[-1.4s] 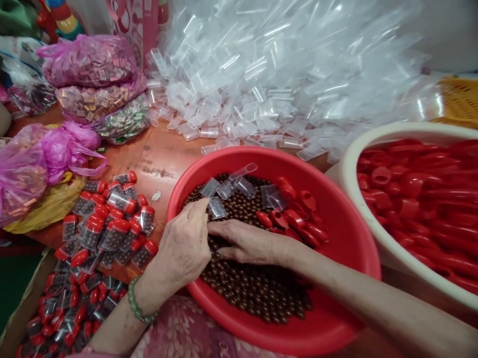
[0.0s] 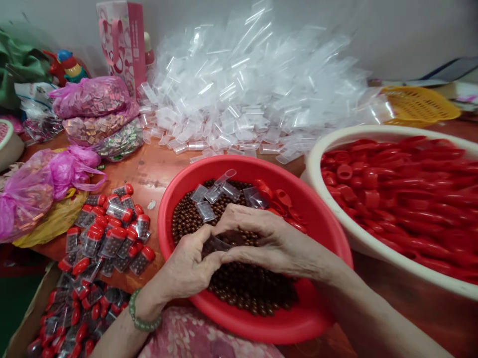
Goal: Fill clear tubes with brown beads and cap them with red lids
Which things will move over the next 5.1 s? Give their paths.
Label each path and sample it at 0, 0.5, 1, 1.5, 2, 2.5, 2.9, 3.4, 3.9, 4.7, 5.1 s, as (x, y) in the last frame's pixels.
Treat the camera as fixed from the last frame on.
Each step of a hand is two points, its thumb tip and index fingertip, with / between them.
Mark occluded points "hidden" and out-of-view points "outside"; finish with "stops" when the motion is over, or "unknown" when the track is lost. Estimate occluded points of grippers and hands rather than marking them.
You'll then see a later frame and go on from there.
clear plastic tube: (219, 244) (213, 236) (211, 232) (212, 238) (212, 236) (212, 234) (211, 235) (211, 232) (207, 229) (194, 228) (198, 234)
red plastic lid: hidden hidden hidden (230, 224) (221, 227) (220, 226) (211, 222) (228, 223) (226, 216) (212, 214) (257, 201)
left hand: (227, 251)/(233, 241) (227, 246)/(228, 241) (221, 239)/(222, 234) (227, 249)/(227, 241) (226, 245)/(226, 240) (225, 244)/(228, 239) (225, 244)/(227, 237) (223, 242)/(223, 237) (223, 240)/(221, 231) (214, 241)/(211, 231) (220, 248)/(216, 237)
right hand: (223, 255)/(214, 240) (243, 237)/(239, 224) (283, 264)/(282, 273) (235, 228)/(224, 219) (223, 222)/(218, 222) (223, 233)/(205, 215) (219, 232)/(212, 227) (241, 232)/(228, 226) (236, 224)/(226, 216) (221, 219)/(216, 213) (253, 212)/(248, 209)

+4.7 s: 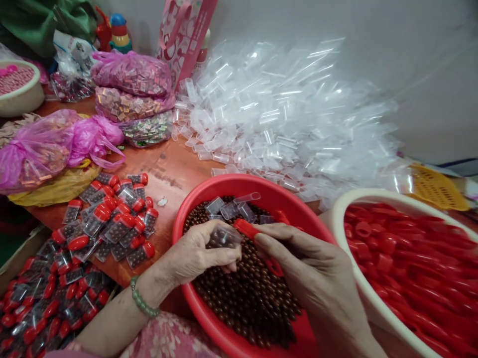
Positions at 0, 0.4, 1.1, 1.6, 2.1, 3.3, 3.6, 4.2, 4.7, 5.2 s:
clear plastic tube: (224, 238) (231, 246) (217, 236) (222, 240) (221, 238) (224, 233) (219, 228) (220, 227) (217, 226) (221, 234)
red plastic lid: (246, 229) (305, 231) (233, 291) (287, 258) (275, 244) (242, 249) (245, 245) (238, 238) (237, 238) (229, 220)
left hand: (252, 260)/(241, 246) (259, 269)/(249, 255) (241, 253)/(234, 239) (245, 256)/(236, 242) (249, 257)/(238, 240) (248, 250)/(241, 230) (249, 246)/(233, 226) (237, 243)/(232, 224) (231, 242)/(229, 223) (249, 248)/(250, 228)
right hand: (256, 237)/(251, 230) (299, 242)/(287, 236) (241, 287)/(218, 281) (249, 256)/(247, 256) (242, 237)/(238, 236) (252, 261)/(247, 254) (257, 258)/(269, 241) (244, 247)/(229, 225) (245, 244)/(229, 220) (235, 223)/(226, 213)

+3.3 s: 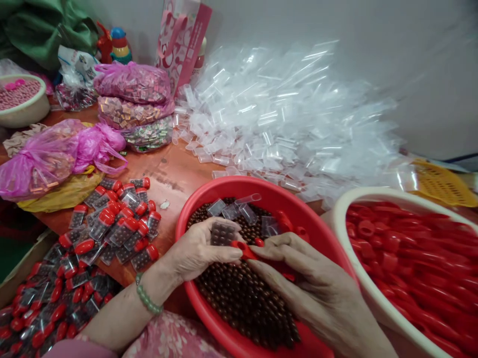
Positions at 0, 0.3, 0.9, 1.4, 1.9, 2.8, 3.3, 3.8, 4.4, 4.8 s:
clear plastic tube: (225, 235) (219, 230) (221, 229) (218, 228) (222, 235) (224, 240) (222, 241) (225, 246) (231, 252) (224, 251)
red plastic lid: (243, 250) (245, 246) (239, 239) (237, 239) (229, 221) (228, 227) (225, 227) (228, 230) (237, 243) (232, 234)
left hand: (248, 250)/(241, 231) (248, 246)/(233, 228) (238, 244)/(233, 225) (231, 243)/(230, 225) (249, 248)/(251, 229) (246, 247)/(239, 250) (250, 240)/(240, 248) (251, 250)/(250, 247) (246, 263)/(252, 253) (226, 214)/(243, 256)
right hand: (253, 261)/(247, 254) (257, 258)/(268, 242) (244, 248)/(230, 227) (246, 245)/(229, 222) (234, 225)/(226, 214) (232, 232)/(227, 224) (219, 249)/(221, 215) (219, 252)/(220, 219) (238, 249)/(227, 239) (218, 257)/(228, 221)

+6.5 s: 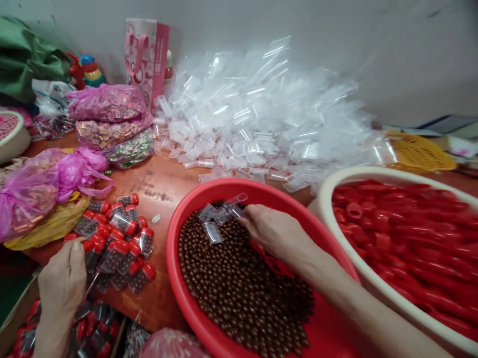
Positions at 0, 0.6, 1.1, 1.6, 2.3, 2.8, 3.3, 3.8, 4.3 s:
clear plastic tube: (236, 211) (225, 206) (212, 244) (214, 250) (220, 263) (224, 262) (221, 262) (230, 278) (223, 258)
left hand: (78, 247)/(86, 241) (160, 243)/(165, 231) (177, 240)/(191, 219) (186, 253)/(192, 225) (210, 273)/(203, 228) (232, 274)/(239, 248) (229, 270)/(237, 255) (245, 288)/(248, 282) (244, 268)/(242, 258)
right hand: (240, 216)/(245, 222) (214, 211)/(219, 200) (212, 242)/(206, 239) (199, 255)/(190, 254) (222, 290)/(203, 258) (231, 285)/(213, 255) (232, 274)/(250, 266) (278, 233)/(279, 235) (258, 238)/(254, 238)

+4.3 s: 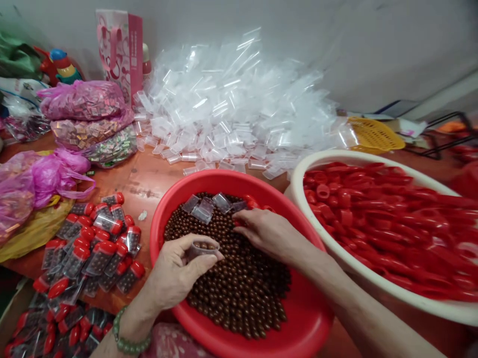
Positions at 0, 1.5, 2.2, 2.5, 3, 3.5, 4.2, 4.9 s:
clear plastic tube: (202, 249) (196, 248) (197, 258) (195, 256) (194, 260) (195, 268) (115, 277) (41, 286)
red plastic lid: hidden (209, 234) (183, 252) (186, 247) (181, 250) (184, 255) (131, 285) (35, 290)
left hand: (221, 256)/(220, 247) (211, 249)/(213, 242) (226, 262)/(232, 246) (217, 259)/(224, 249) (216, 261)/(228, 261) (192, 228)/(206, 244) (138, 258)/(168, 277) (187, 239)/(192, 233)
right hand: (239, 226)/(235, 227) (222, 237)/(216, 227) (212, 250)/(200, 245) (205, 255)/(194, 240) (201, 265)/(192, 236) (197, 264)/(186, 238) (194, 280)/(177, 254) (205, 223)/(209, 221)

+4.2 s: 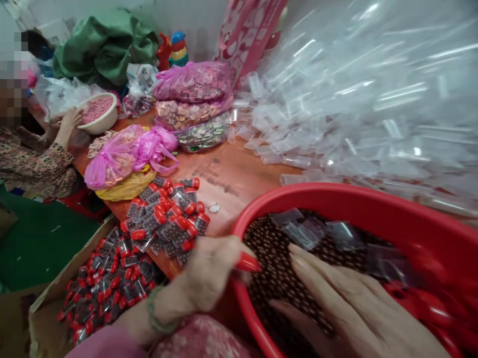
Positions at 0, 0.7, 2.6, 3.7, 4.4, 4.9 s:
clear plastic tube: (194, 245) (134, 222) stops
red plastic lid: (247, 263) (148, 224) stops
clear plastic tube: hidden (306, 232) hidden (325, 263) (332, 284) (337, 274)
left hand: (231, 240)/(256, 274) (290, 248)/(297, 245) (288, 262)/(284, 269) (352, 284)/(355, 273) (342, 298)/(347, 294) (362, 302)/(369, 295)
right hand: (288, 296)/(292, 259) (305, 241)/(313, 242) (290, 283)/(258, 267) (357, 302)/(339, 288) (351, 304)/(359, 297) (425, 291)/(417, 274)

